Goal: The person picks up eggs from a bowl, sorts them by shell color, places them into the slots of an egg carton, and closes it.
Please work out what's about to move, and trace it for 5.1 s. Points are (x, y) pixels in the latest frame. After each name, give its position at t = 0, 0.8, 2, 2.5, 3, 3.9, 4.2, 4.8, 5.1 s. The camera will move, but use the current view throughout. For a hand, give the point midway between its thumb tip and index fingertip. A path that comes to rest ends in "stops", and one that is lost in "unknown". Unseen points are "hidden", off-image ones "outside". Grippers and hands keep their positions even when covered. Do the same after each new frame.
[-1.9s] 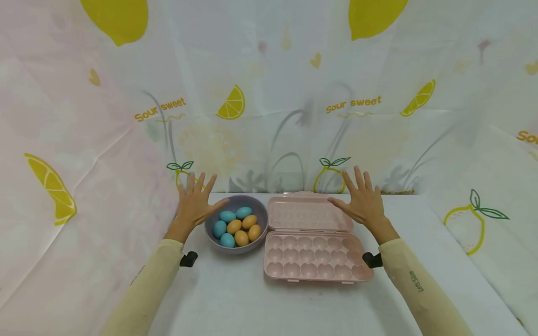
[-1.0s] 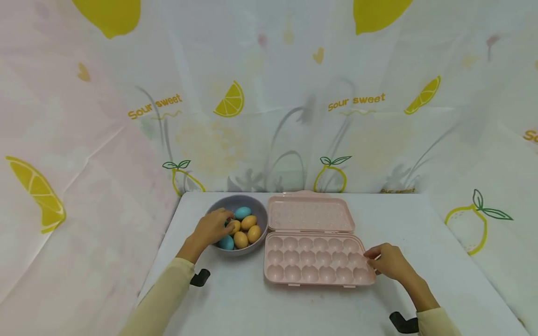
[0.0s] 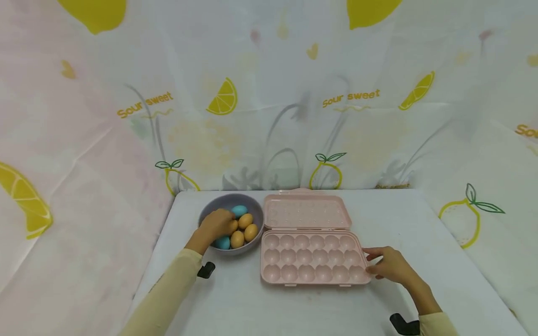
orange-brown egg: (233, 225) (234, 227) (257, 209) (271, 222) (277, 235) (276, 239) (276, 240) stops
left hand: (228, 226) (228, 228) (257, 209) (270, 221) (277, 237) (272, 244) (276, 234) (251, 209) (247, 216)

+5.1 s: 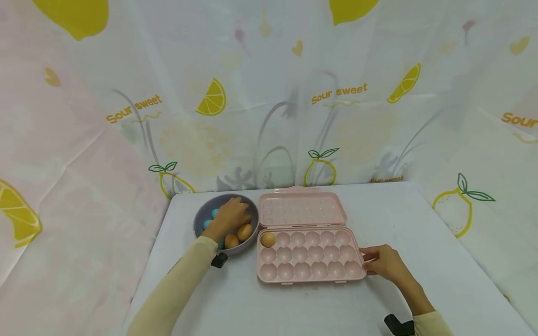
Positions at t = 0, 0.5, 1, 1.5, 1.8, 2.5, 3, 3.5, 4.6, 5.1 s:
orange-brown egg: (245, 218) (244, 220) (244, 219) (246, 212) (252, 205) (278, 218) (283, 227) (285, 235) (284, 239) (283, 240)
left hand: (242, 216) (238, 221) (238, 222) (244, 215) (253, 208) (277, 219) (283, 228) (283, 236) (283, 239) (273, 222)

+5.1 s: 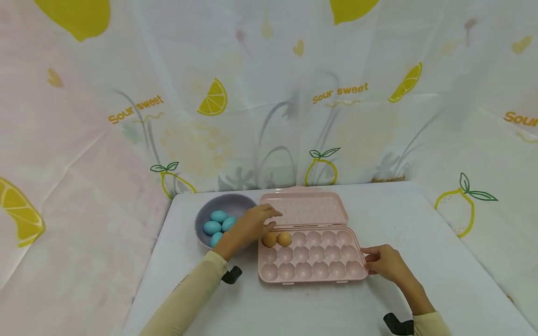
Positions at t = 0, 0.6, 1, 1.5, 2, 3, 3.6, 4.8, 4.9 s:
orange-brown egg: (244, 235) (244, 235) (245, 237) (245, 234) (249, 217) (284, 219) (298, 229) (300, 237) (300, 237)
left hand: (274, 221) (240, 227) (241, 234) (239, 234) (244, 223) (284, 220) (298, 230) (299, 239) (299, 239)

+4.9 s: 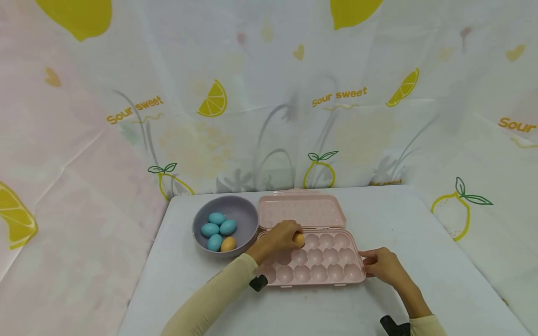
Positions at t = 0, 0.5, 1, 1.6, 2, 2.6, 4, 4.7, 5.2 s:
orange-brown egg: (228, 245) (228, 245) (228, 245) (228, 245) (228, 247) (231, 245) (237, 241) (251, 219) (270, 209)
left hand: (297, 242) (296, 238) (279, 227) (230, 232) (227, 241) (226, 242) (231, 241) (251, 224) (272, 211)

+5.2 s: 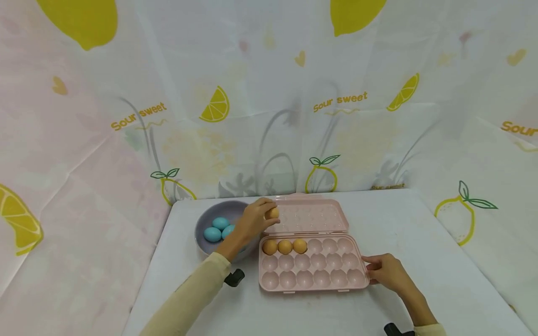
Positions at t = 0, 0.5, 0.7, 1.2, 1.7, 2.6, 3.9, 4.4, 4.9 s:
orange-brown egg: (272, 213) (298, 220) (304, 225) (312, 232) (314, 240) (316, 245) stops
left hand: (274, 215) (299, 223) (305, 227) (314, 236) (317, 242) (315, 246) (279, 222) (238, 235) (230, 241)

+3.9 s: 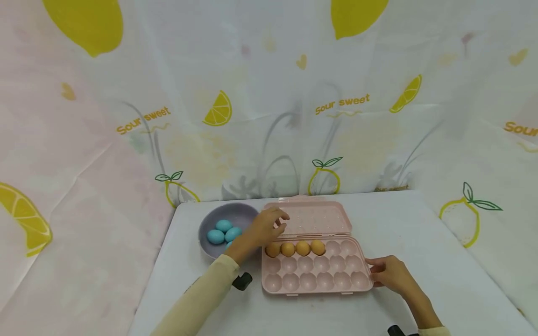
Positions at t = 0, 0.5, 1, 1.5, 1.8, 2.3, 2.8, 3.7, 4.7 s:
blue egg: (233, 233) (233, 233) (233, 233) (236, 233) (236, 234) (237, 233) (245, 234) (263, 232) (274, 250)
left hand: (282, 224) (242, 237) (234, 243) (232, 245) (233, 247) (233, 245) (243, 237) (264, 233) (274, 252)

